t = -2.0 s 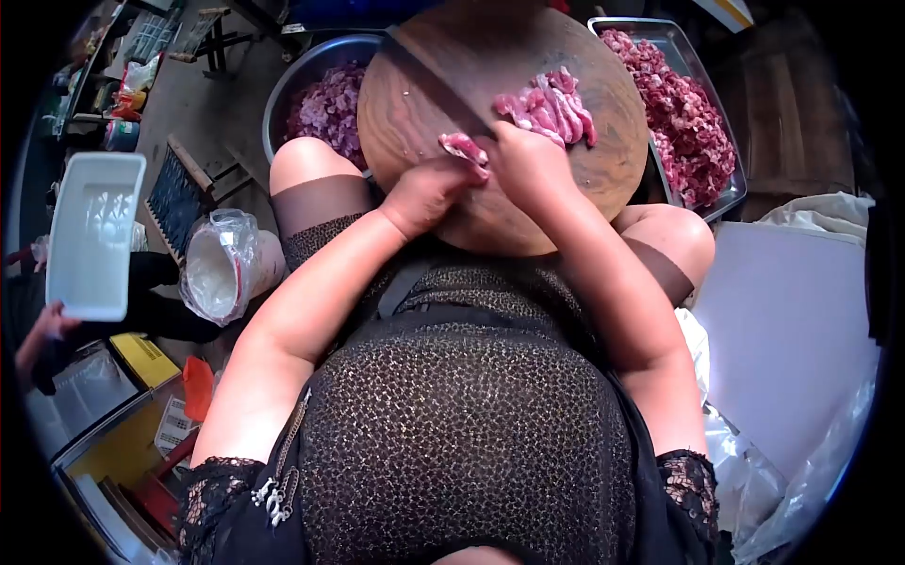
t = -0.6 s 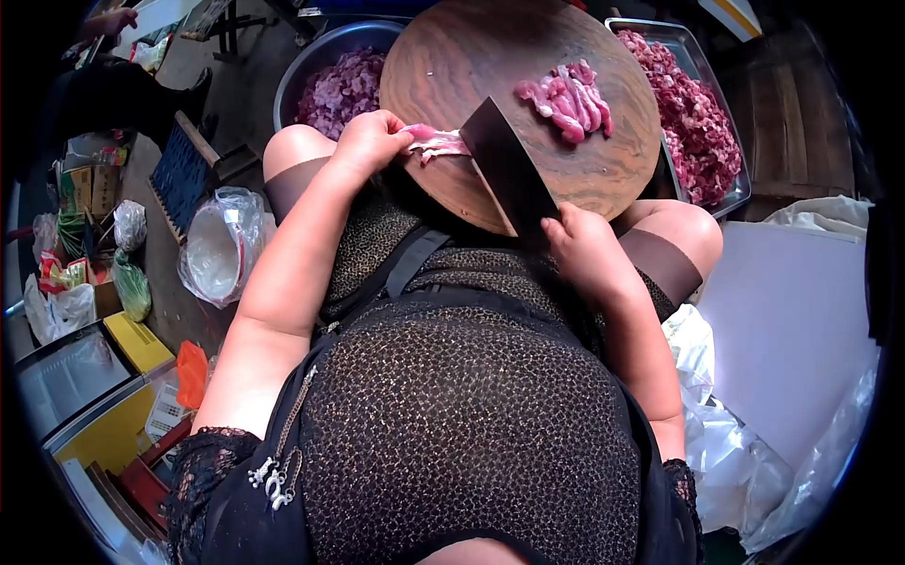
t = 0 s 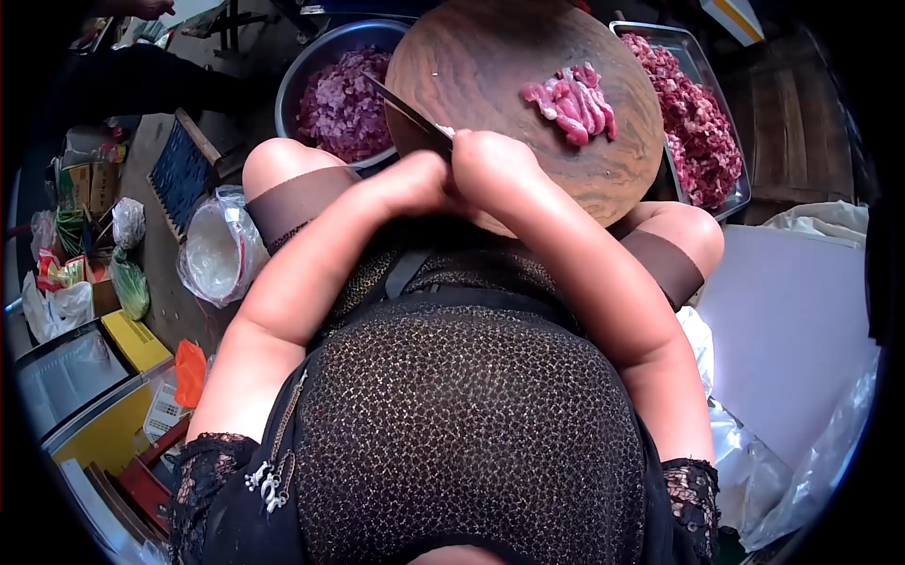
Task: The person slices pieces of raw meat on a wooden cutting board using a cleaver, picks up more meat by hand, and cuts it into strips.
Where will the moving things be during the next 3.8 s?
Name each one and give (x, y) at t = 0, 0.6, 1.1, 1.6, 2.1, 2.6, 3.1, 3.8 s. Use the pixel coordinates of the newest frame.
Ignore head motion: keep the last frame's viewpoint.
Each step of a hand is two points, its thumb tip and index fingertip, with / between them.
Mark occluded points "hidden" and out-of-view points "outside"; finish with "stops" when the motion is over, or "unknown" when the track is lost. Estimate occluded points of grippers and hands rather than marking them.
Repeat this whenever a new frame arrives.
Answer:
cleaver with wooden handle: (413, 116) (518, 116) (450, 129) (458, 70) (670, 60) (686, 82) (679, 87) (665, 97)
small fatty piece of meat: (445, 133) (444, 129) (454, 125) (443, 119) (402, 53) hidden hidden hidden
strip of raw meat: hidden hidden hidden hidden hidden hidden (544, 51) (576, 95)
bunch of raw meat strips: (573, 103) (573, 103) (573, 103) (573, 103) (573, 103) (591, 112) (586, 87) (586, 87)
left hand: (467, 204)/(469, 194) (436, 151)/(436, 119) (449, 140)/(456, 130) (447, 135)/(424, 104) (417, 41)/(410, 54) (564, 101)/(613, 93) (531, 32)/(528, 25) (580, 107)/(576, 93)
right hand: (471, 158)/(471, 155) (545, 182)/(555, 188) (505, 181)/(513, 183) (502, 128)/(510, 125) (679, 108)/(680, 123) (687, 110)/(681, 122) (684, 111)/(675, 119) (674, 120)/(665, 130)

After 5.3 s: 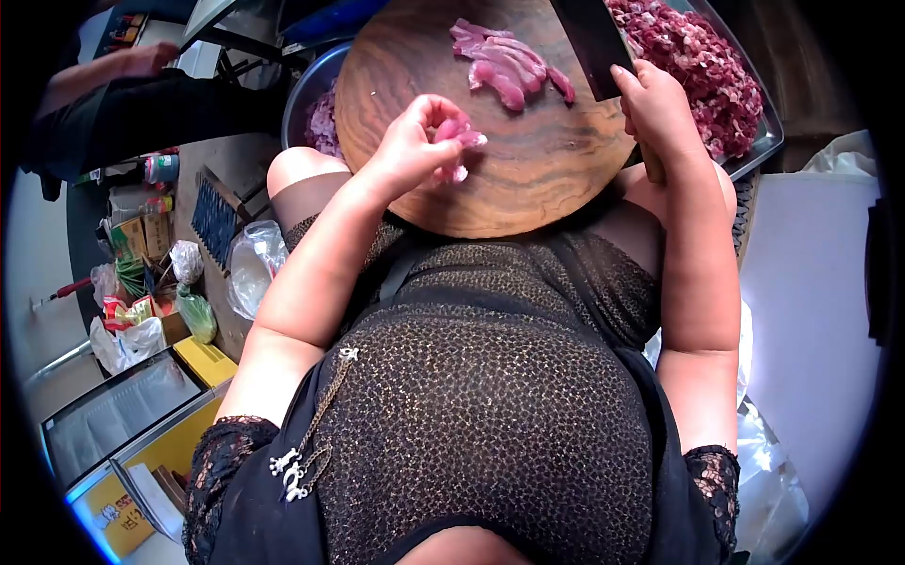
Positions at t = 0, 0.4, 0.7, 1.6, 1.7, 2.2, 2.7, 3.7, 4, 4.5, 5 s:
cleaver with wooden handle: (594, 49) (589, 43) (591, 45) (586, 49) (585, 47) (587, 49) (582, 46) (456, 149) (463, 148) (425, 72) (412, 128)
strip of raw meat: (457, 143) (453, 164) (456, 166) (456, 166) (456, 166) (456, 166) (463, 151) (454, 133) (459, 129) (441, 144) (441, 133)
long strip of raw meat: (498, 82) (498, 82) (498, 82) (498, 82) (498, 82) (442, 123) (446, 129) (408, 123) (417, 112) (394, 127) hidden
left hand: (464, 149)/(457, 117) (452, 143)/(437, 135) (466, 98)/(471, 70) (376, 152)/(384, 141) (398, 118)/(396, 108) (443, 138)/(438, 128) (478, 145)/(444, 113) (447, 160)/(455, 136) (451, 158)/(463, 128) (442, 169)/(428, 132) (442, 164)/(440, 135)
right hand: (613, 70)/(619, 81) (610, 67)/(618, 84) (610, 68)/(617, 83) (610, 72)/(620, 88) (608, 74)/(619, 89) (608, 75)/(619, 87) (604, 72)/(618, 89) (508, 199)/(511, 186) (519, 203)/(524, 197) (468, 123)/(487, 120) (475, 174)/(480, 173)

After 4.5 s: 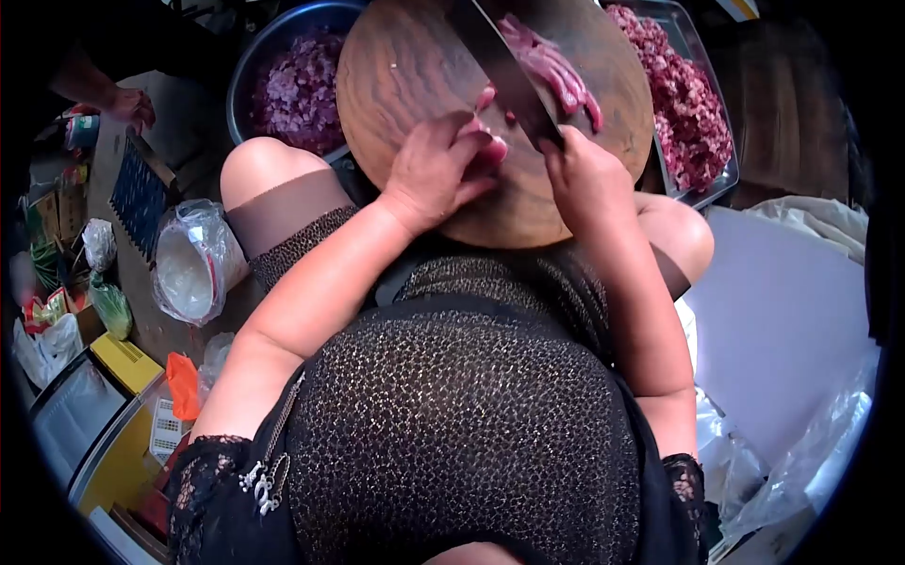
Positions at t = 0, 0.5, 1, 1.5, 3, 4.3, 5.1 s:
cleaver with wooden handle: (505, 71) (460, 124) (503, 175) (462, 70) (389, 106) (699, 79) (684, 87)
strip of raw meat: (489, 150) (486, 136) (478, 159) (461, 163) hidden hidden hidden
bunch of raw meat strips: (547, 65) (547, 65) (547, 65) (547, 65) (547, 65) (547, 65) (560, 100)
left hand: (487, 177)/(488, 136) (484, 171)/(493, 141) (472, 184)/(474, 161) (454, 172)/(439, 139) (437, 194)/(441, 172) (472, 27)/(494, 15) (561, 139)/(550, 81)
right hand: (545, 143)/(557, 143) (527, 192)/(531, 191) (555, 237)/(565, 232) (505, 136)/(516, 133) (450, 161)/(450, 154) (689, 124)/(680, 131) (677, 127)/(667, 137)

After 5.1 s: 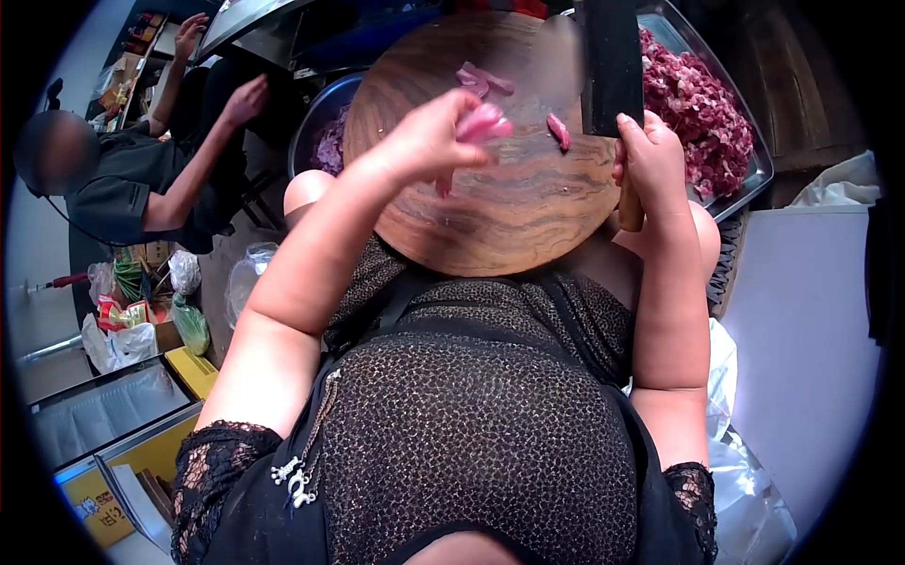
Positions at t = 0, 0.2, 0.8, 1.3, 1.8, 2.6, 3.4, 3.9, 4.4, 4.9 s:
cleaver with wooden handle: (612, 68) (609, 76) (591, 76) (573, 82) (566, 89) (583, 73) (580, 86) (624, 83) (586, 78) (512, 145)
bunch of raw meat strips: (477, 127) (452, 177) (452, 177) (452, 177) (473, 160) (457, 175) (457, 175) (457, 175) (457, 175) (455, 164)
thin strip of raw meat: (471, 83) (471, 83) (461, 97) (460, 153) (471, 148) (442, 157) (442, 157) (442, 157) (442, 157) (424, 162)
thin strip of raw meat: (492, 79) (492, 79) (492, 79) (492, 79) (492, 79) (492, 79) (446, 140) (439, 143) (432, 146) (432, 146)
short scrap of raw meat: (559, 131) (559, 131) (559, 131) (559, 131) (559, 131) (559, 131) (559, 131) (559, 107) hidden hidden
left hand: (487, 163)/(478, 113) (460, 151)/(444, 104) (450, 123)/(442, 119) (463, 162)/(454, 153) (478, 160)/(464, 158) (475, 87)/(487, 70) (449, 142)/(443, 140) (557, 110)/(548, 108) (364, 117)/(361, 105) (443, 198)/(432, 186)
right hand: (620, 115)/(615, 130) (619, 124)/(615, 139) (606, 120)/(605, 136) (595, 128)/(595, 142) (591, 137)/(591, 148) (605, 121)/(604, 133) (603, 137)/(605, 152) (626, 116)/(625, 128) (602, 126)/(603, 136) (552, 194)/(558, 203)

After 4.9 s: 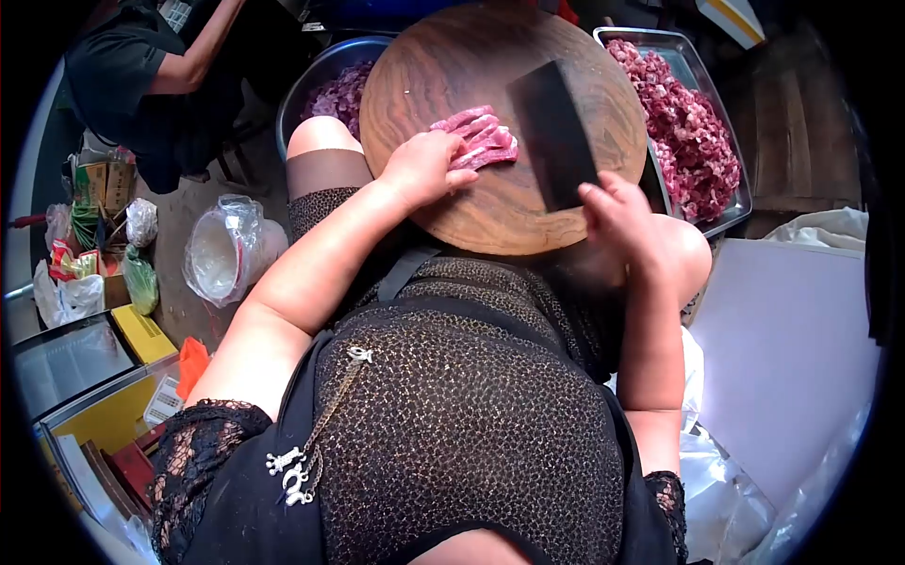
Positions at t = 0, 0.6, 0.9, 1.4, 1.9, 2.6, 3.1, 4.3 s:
cleaver with wooden handle: (553, 134) (546, 145) (551, 149) (521, 142) (494, 133) (500, 150) (475, 68) (471, 159)
bunch of raw meat strips: (479, 141) (480, 147) (488, 148) (485, 144) (499, 129) (485, 144) (478, 149) (453, 161)
thin strip of raw meat: (462, 119) (477, 114) (486, 111) hidden hidden hidden hidden hidden
left hand: (468, 170)/(458, 157) (467, 131)/(465, 113) (479, 124)/(477, 114) (472, 125)/(474, 112) (492, 148)/(504, 118) (478, 155)/(476, 137) (479, 166)/(479, 138) (450, 173)/(454, 155)
right hand: (581, 187)/(584, 196) (568, 211)/(568, 204) (564, 221)/(564, 220) (544, 209)/(549, 197) (542, 190)/(544, 190) (537, 209)/(547, 214) (512, 123)/(517, 124) (510, 215)/(525, 217)

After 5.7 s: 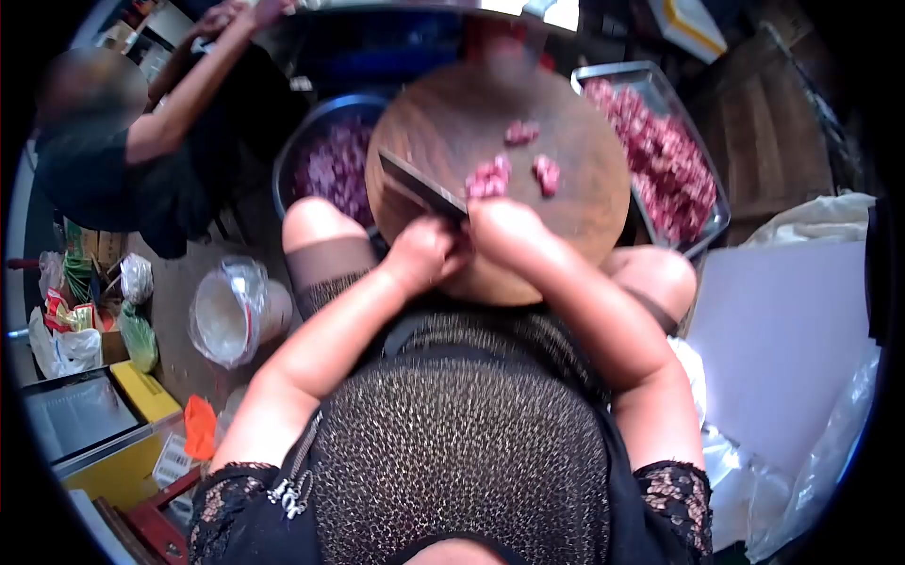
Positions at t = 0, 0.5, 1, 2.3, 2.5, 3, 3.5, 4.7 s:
cleaver with wooden handle: (421, 186) (601, 139) (626, 115) (591, 121) (589, 119) (586, 126) (625, 134) (621, 136)
bunch of raw meat strips: (485, 181) (497, 179) (569, 205) hidden hidden hidden hidden hidden
large slab of raw meat: hidden outside hidden outside outside outside (496, 83) (527, 130)
left hand: (465, 252)/(460, 243) (478, 182)/(468, 134) (575, 206)/(580, 193) outside outside unknown
right hand: (467, 229)/(480, 224) (617, 185)/(615, 194) (627, 151)/(628, 167) (603, 158)/(603, 169) (602, 157)/(604, 172) (597, 164)/(599, 178) (626, 170)/(626, 181) (627, 170)/(627, 187)

